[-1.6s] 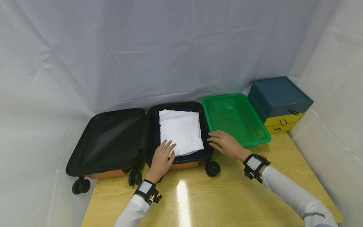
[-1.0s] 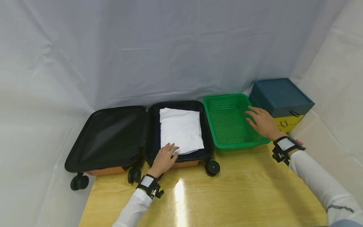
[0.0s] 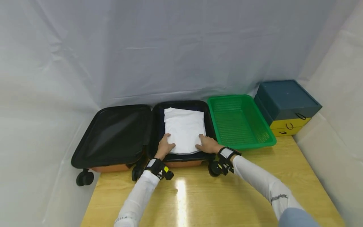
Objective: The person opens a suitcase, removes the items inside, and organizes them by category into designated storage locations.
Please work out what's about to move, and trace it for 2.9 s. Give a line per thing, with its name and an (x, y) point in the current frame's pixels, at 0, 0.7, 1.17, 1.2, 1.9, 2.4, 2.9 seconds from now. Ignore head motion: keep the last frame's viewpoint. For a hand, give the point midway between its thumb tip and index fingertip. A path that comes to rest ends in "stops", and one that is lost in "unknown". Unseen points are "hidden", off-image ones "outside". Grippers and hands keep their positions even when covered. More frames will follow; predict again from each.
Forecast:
folded white cloth: (185, 131) (184, 131) (184, 135) (185, 134) (186, 135) (185, 135) (194, 127)
left hand: (168, 139) (172, 136) (173, 140) (173, 140) (172, 140) (171, 138) (179, 128)
right hand: (193, 140) (193, 137) (193, 139) (192, 138) (191, 139) (192, 135) (201, 127)

